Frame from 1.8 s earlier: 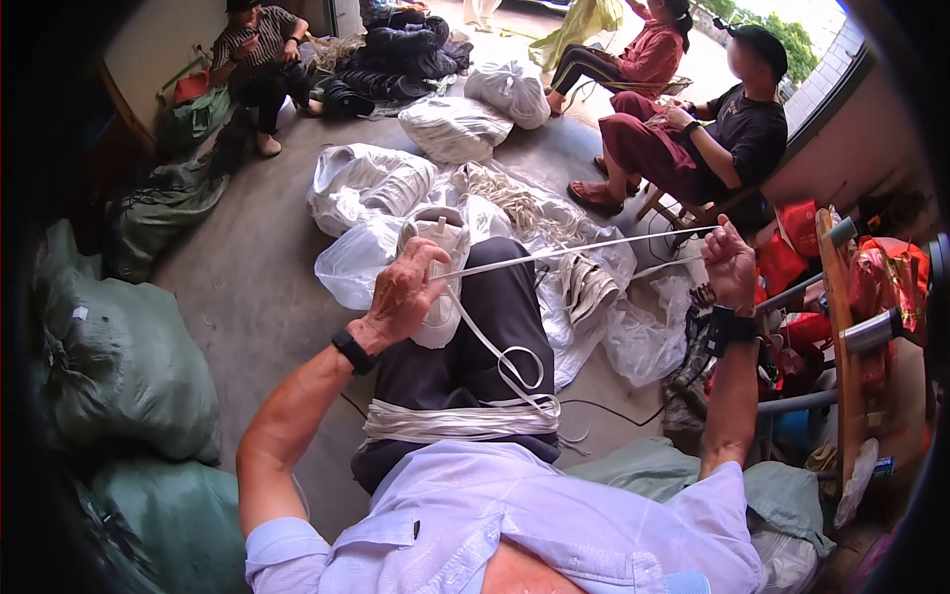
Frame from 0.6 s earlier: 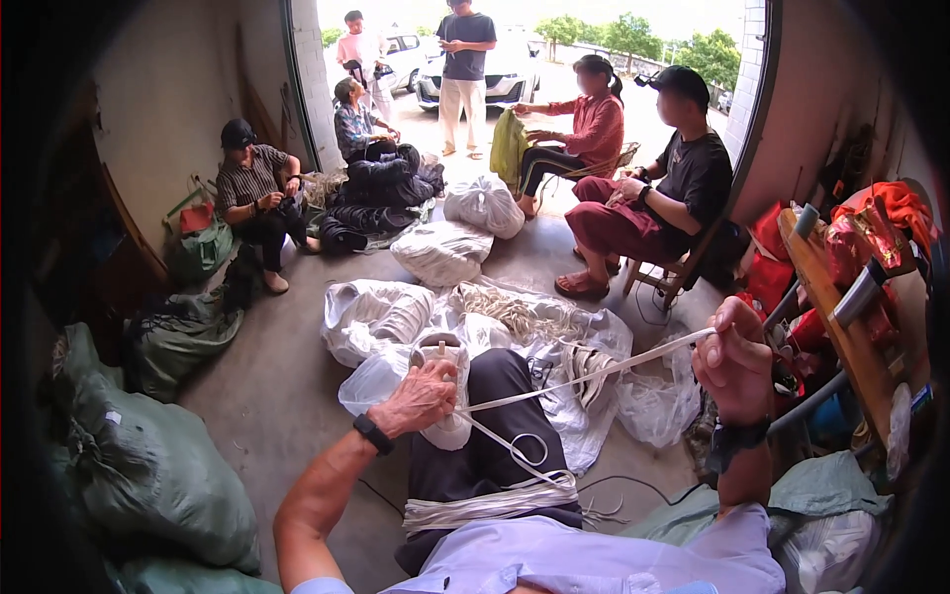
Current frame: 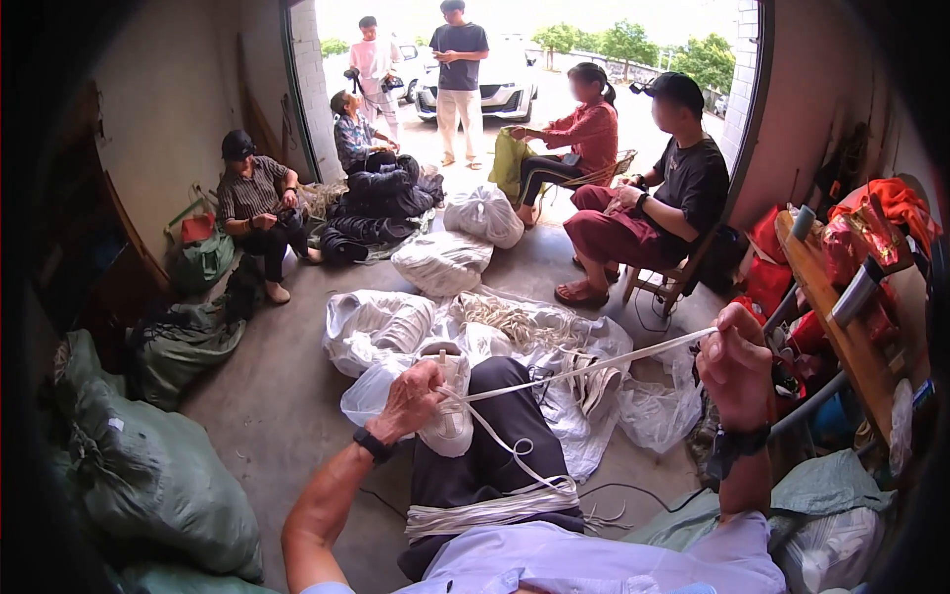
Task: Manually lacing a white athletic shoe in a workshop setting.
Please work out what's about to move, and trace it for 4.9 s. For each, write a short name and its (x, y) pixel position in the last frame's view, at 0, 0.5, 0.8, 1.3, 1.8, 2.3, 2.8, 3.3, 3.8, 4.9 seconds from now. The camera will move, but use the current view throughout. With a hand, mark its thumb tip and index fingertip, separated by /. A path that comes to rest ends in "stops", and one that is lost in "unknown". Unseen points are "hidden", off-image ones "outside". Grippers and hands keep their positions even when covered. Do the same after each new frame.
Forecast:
flat white shoelace: (463, 399) (446, 404) (441, 398) (439, 403) stops
left hand: (450, 392)/(438, 390) (299, 361)/(301, 356) (216, 378)/(221, 373) (165, 414)/(170, 409) (151, 434)/(155, 423) (153, 467)/(154, 453) (159, 482)/(166, 486) (325, 412)/(328, 405) (401, 400)/(409, 405) (425, 406)/(420, 404)
right hand: (737, 327)/(724, 323) (751, 291)/(741, 278) (781, 272)/(772, 259) (798, 269)/(785, 256) (787, 281)/(782, 279) (788, 292)/(784, 288) (636, 318)/(631, 318) (475, 398)/(477, 397) stops

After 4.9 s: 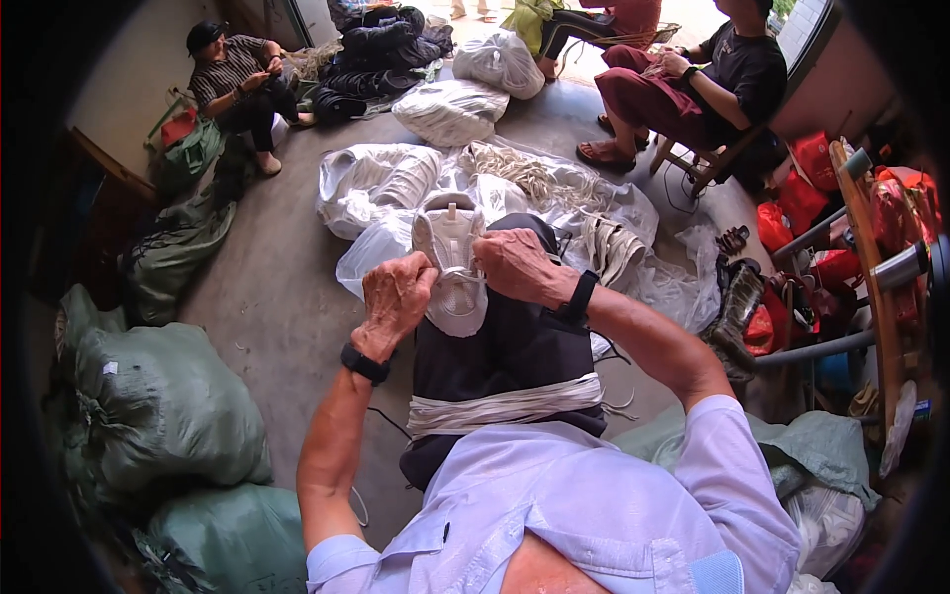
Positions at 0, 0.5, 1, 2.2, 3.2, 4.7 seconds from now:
left hand: (430, 274)/(424, 272) (432, 277)/(428, 269) (448, 255)/(443, 258) (431, 226)/(425, 231) (432, 273)/(410, 269) (420, 273)/(432, 281)
right hand: (489, 265)/(488, 261) (482, 263)/(479, 260) (465, 251)/(473, 248) (491, 250)/(482, 243) (730, 215)/(731, 219) (512, 242)/(515, 236)

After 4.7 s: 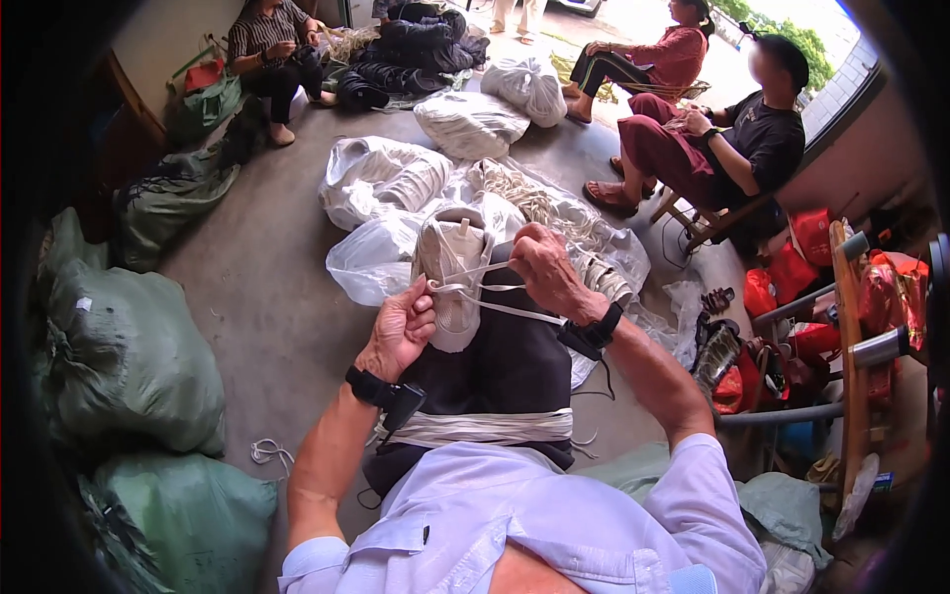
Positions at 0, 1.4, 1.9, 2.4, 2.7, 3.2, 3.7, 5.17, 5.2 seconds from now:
white athletic shoe: (451, 278) (451, 281) (444, 283) (447, 290) (458, 293) (449, 309) (438, 316) (429, 316) (429, 318)
flat white shoelace: (457, 284) (455, 283) (441, 283) (442, 297) (453, 302) (451, 323) (441, 328) (434, 322) (435, 323)
left hand: (417, 277)/(428, 289) (386, 234)/(381, 236) (103, 256)/(102, 259) (124, 263)/(122, 263) (346, 274)/(326, 240) (449, 334)/(417, 270) (437, 340)/(405, 278) (384, 332)/(384, 333) (383, 334)/(386, 341)
right hand: (514, 265)/(518, 260) (510, 284)/(525, 293) (479, 306)/(481, 288) (484, 295)/(491, 280) (495, 305)/(503, 289) (483, 320)/(487, 307) (474, 326)/(477, 316) (523, 314)/(524, 307) (532, 314)/(534, 308)

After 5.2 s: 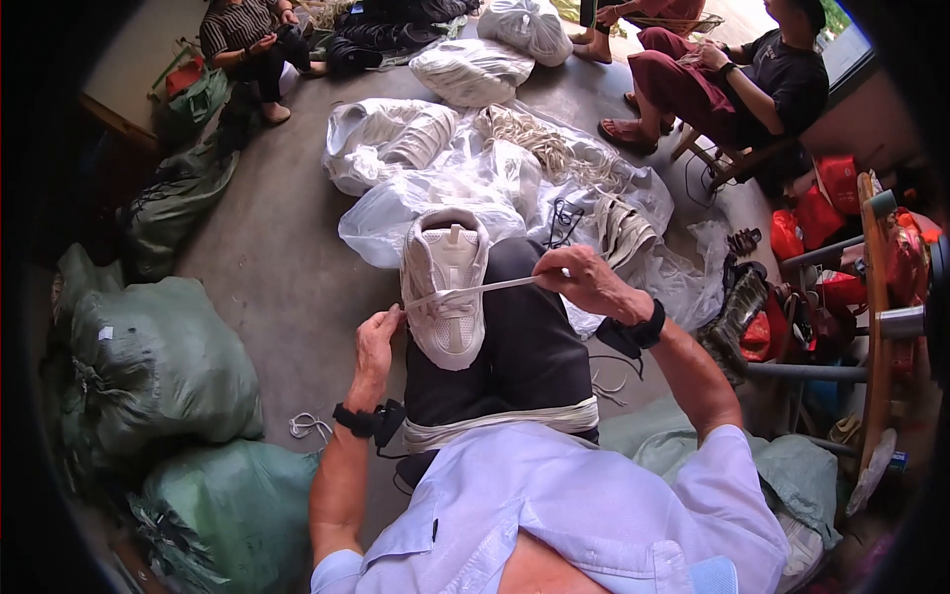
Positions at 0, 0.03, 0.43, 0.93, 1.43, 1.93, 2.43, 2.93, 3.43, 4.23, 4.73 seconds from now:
left hand: (401, 310)/(402, 310) (401, 312)/(406, 316) (426, 323)/(414, 308) (321, 284)/(338, 271) (135, 359)/(130, 325) (129, 392)/(116, 365) (128, 422)/(128, 407) (153, 421)/(148, 410) (160, 423)/(158, 410) (156, 441)/(155, 431) (168, 425)/(172, 423)
right hand: (538, 282)/(539, 274) (549, 281)/(550, 274) (626, 282)/(628, 275) (691, 255)/(696, 254) (775, 264)/(780, 268) (807, 270)/(803, 270) (805, 254)/(799, 257) (791, 239)/(781, 244) (755, 237)/(751, 236) (561, 279)/(563, 279) (539, 296)/(543, 293)

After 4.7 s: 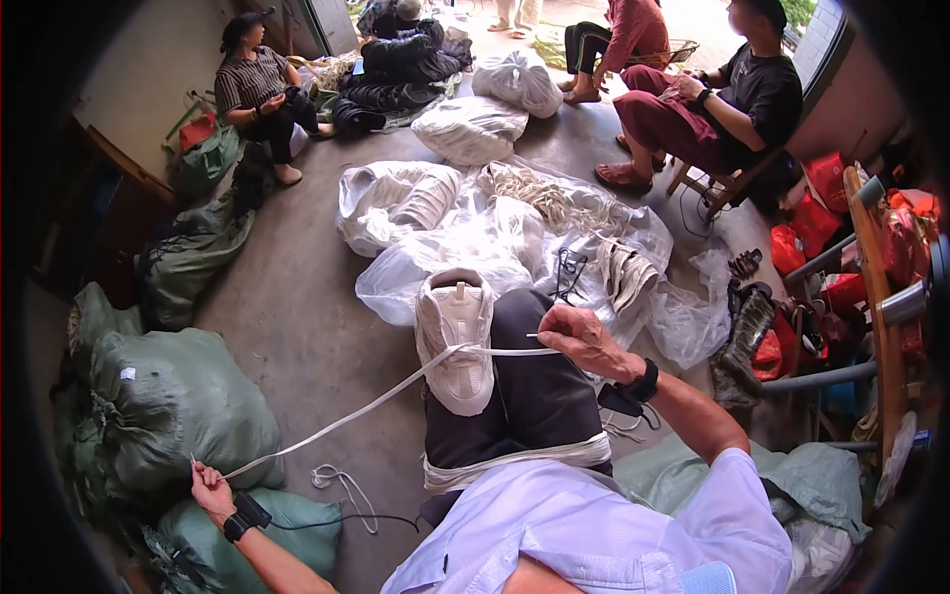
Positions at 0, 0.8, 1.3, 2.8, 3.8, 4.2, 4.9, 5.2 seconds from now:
left hand: (189, 463)/(193, 461) (388, 342)/(390, 330) (422, 343)/(426, 349) (438, 339)/(437, 331) (454, 335)/(451, 330) (464, 309)/(461, 304) (447, 292)/(453, 293) (447, 294)/(453, 290)
right hand: (543, 338)/(547, 334) (498, 338)/(503, 329) (490, 340)/(494, 334) (495, 325)/(494, 320) (474, 335)/(477, 323) (477, 306)/(485, 300) (474, 335)/(467, 329) (467, 341)/(460, 329)

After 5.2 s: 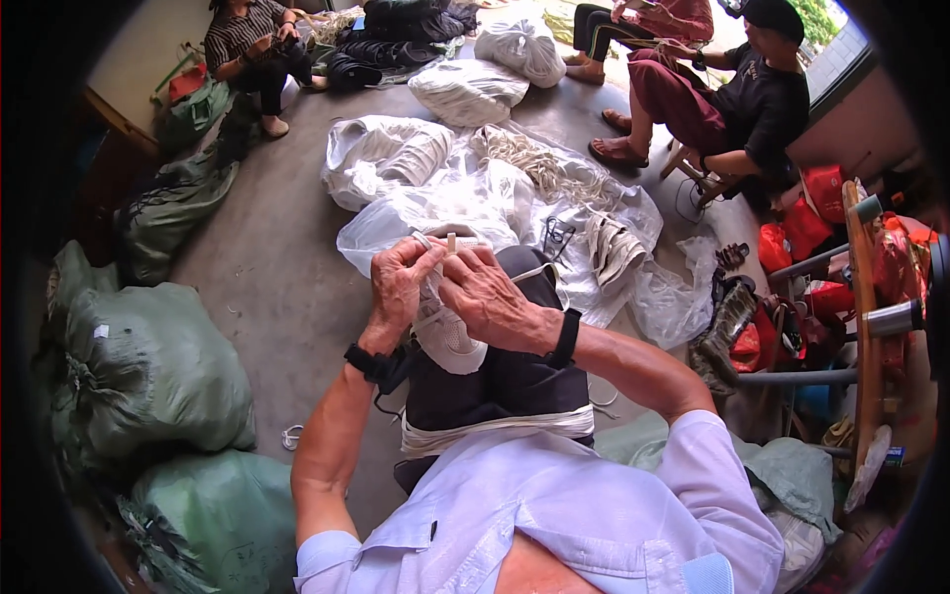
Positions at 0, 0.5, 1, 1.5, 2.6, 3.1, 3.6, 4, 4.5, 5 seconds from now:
flat white shoelace: (442, 300) (460, 292) (470, 290) (473, 292) (465, 290) (457, 287) (442, 288) (463, 287) (449, 286) (450, 289)
left hand: (438, 248)/(444, 245) (442, 251)/(446, 247) (454, 305)/(452, 291) (438, 294)/(447, 283) (449, 263)/(449, 255) (217, 256)/(213, 252) (223, 281)/(216, 266) (444, 289)/(448, 272) (374, 280)/(369, 277) (401, 288)/(419, 306)
right hand: (455, 299)/(448, 285) (700, 210)/(703, 212) (688, 228)/(691, 230) (739, 238)/(745, 238) (514, 286)/(512, 282) (509, 302)/(503, 288) (492, 288)/(490, 273) (549, 290)/(553, 288) (649, 244)/(654, 245) (734, 256)/(736, 266)

